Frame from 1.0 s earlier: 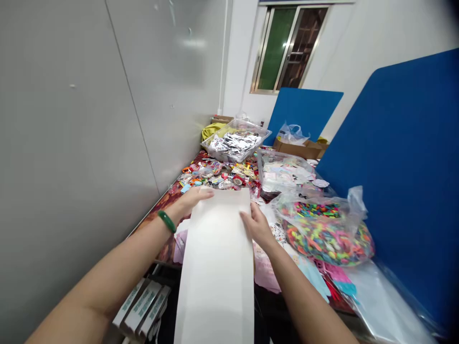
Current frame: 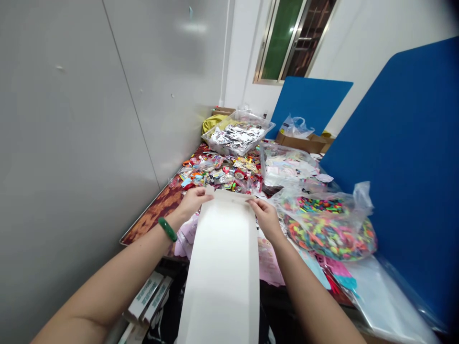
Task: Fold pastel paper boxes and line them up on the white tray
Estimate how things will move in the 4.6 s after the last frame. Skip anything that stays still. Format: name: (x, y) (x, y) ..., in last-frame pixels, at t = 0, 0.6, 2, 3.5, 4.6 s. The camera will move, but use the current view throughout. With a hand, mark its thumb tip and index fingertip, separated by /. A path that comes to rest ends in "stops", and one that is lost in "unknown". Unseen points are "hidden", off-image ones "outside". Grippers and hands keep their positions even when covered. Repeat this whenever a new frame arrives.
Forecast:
white cardboard tray: (223, 272) (222, 273) (219, 278) (142, 225) (150, 221)
stack of flat purple boxes: (186, 239) (186, 239) (186, 239) (186, 239) (195, 233)
left hand: (216, 197)/(214, 196) (218, 195)/(214, 192) (223, 199)/(218, 208) (126, 273)/(147, 262) unknown
right hand: (250, 201)/(246, 202) (245, 202)/(248, 201) (235, 205)/(234, 205) (177, 186)/(179, 185) (204, 237)/(201, 224)

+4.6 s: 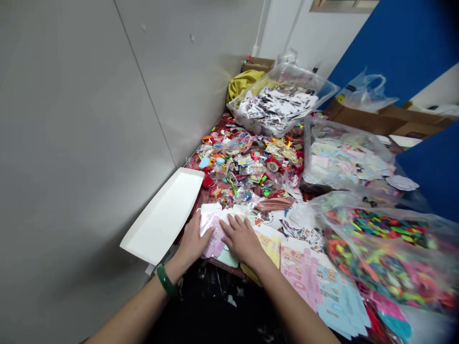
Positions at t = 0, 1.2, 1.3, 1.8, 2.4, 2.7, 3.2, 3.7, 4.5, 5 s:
stack of flat purple boxes: (213, 229) (208, 224) (210, 222) (205, 219) (200, 224) stops
stack of flat green boxes: (229, 254) (229, 254) (229, 254) (233, 237) (238, 237) (238, 237) (239, 237) (232, 232) (230, 233) (235, 246)
right hand: (223, 238)/(220, 221) (216, 232)/(219, 216) (219, 237)/(221, 219) (235, 248)/(238, 227) (244, 268)/(247, 241) (239, 264)/(245, 234) (256, 241)/(252, 229) (236, 237)/(232, 231) (234, 232)/(231, 225) (241, 239)/(240, 230)

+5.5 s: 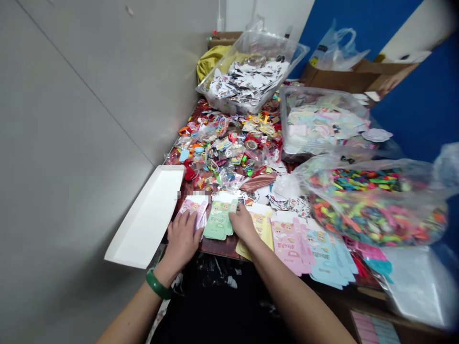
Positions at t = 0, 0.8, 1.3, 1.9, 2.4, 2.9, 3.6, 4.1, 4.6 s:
stack of flat yellow boxes: (259, 229) (261, 232) (258, 234) (249, 229) (246, 215) stops
stack of flat pink boxes: (292, 242) (289, 233) (289, 231) (285, 232) (287, 235) (291, 243) (295, 242) (290, 242) (289, 244)
stack of flat blue boxes: (330, 255) (330, 255) (330, 255) (330, 255) (330, 255) (322, 250) (319, 246) (320, 245) (324, 243)
left hand: (199, 226)/(197, 213) (259, 249)/(257, 226) (264, 229)/(260, 220) (254, 223)/(241, 203) (270, 247)/(268, 225) (279, 269)/(281, 242) (308, 266)/(315, 254) (307, 252)/(312, 246) (302, 251)/(307, 241)
right hand: (232, 214)/(228, 206) (277, 244)/(287, 229) (279, 244)/(290, 228) (271, 242)/(285, 227) (284, 244)/(298, 234) (329, 248)/(352, 245) (309, 250)/(331, 237) (307, 256)/(332, 240) (312, 258)/(337, 240)

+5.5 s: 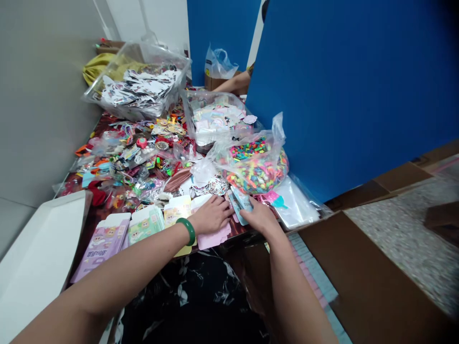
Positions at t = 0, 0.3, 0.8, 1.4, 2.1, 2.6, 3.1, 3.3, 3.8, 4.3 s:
stack of flat blue boxes: (240, 204) (244, 198) (248, 194) (250, 193) (248, 194) (250, 191) (241, 195) (240, 199) (242, 206) (253, 210)
left hand: (232, 220)/(235, 212) (240, 218)/(248, 209) (249, 212)/(249, 204) (246, 232)/(243, 213) (248, 223)/(248, 208) (252, 219)/(246, 204) (235, 222)/(232, 213) (211, 243)/(212, 222) (218, 243)/(206, 218) (217, 241)/(205, 218)
right hand: (242, 209)/(246, 197) (247, 213)/(246, 195) (253, 209)/(248, 197) (256, 207)/(248, 201) (255, 209)/(245, 193) (258, 206)/(247, 194) (248, 209)/(244, 189) (245, 207)/(243, 194) (231, 208)/(237, 199) (228, 211)/(236, 206)

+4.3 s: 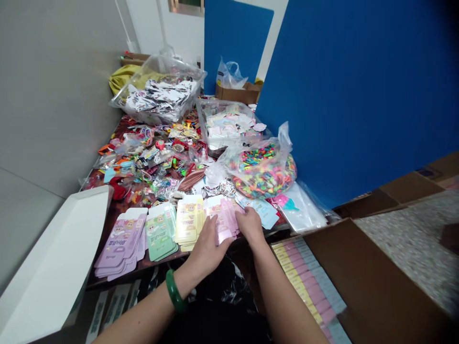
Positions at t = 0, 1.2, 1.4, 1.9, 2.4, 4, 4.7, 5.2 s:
stack of flat yellow boxes: (190, 221) (190, 221) (186, 217) (183, 216) (178, 214) stops
stack of flat pink boxes: (223, 218) (217, 219) (229, 221) (230, 227) (250, 224) (218, 209) (212, 218) (212, 218)
stack of flat blue boxes: (263, 212) (263, 212) (263, 212) (263, 212) (263, 212) (239, 212) (240, 212) (218, 210)
light blue paper box: hidden hidden hidden hidden hidden hidden (238, 208) (209, 196)
left hand: (229, 237)/(217, 216) (220, 228)/(210, 210) (214, 221)/(204, 208) (211, 218)/(205, 207) (223, 205)/(236, 194) (231, 253)/(230, 210) (232, 249)/(229, 208) (208, 195)/(223, 183)
right hand: (238, 211)/(245, 208) (223, 214)/(225, 205) (235, 211)/(237, 205) (233, 218)/(232, 215) (252, 215)/(249, 211) (242, 206)/(249, 204) (244, 203)/(247, 205) (217, 185)/(215, 188)

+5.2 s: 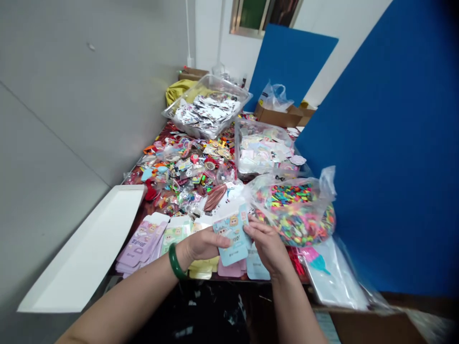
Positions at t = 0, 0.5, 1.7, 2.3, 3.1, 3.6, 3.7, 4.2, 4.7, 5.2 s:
light blue paper box: (232, 237) (212, 225) (209, 228) (194, 233) (198, 228) (193, 226) (194, 228) (209, 218) (195, 196) (194, 196)
left hand: (235, 243)/(250, 226) (220, 225)/(226, 214) (210, 207)/(204, 203) (198, 235)/(210, 232) (206, 238)/(213, 227) (204, 230)/(209, 221) (205, 227)/(209, 221) (198, 194)/(209, 193) (195, 201)/(195, 191) (194, 199)/(193, 192)
right hand: (243, 226)/(240, 227) (231, 213)/(233, 199) (215, 213)/(217, 203) (208, 213)/(205, 204) (209, 208)/(209, 208) (209, 212)/(203, 207) (209, 213)/(204, 206) (216, 193)/(210, 193) (245, 159)/(245, 155) (257, 144)/(257, 144)

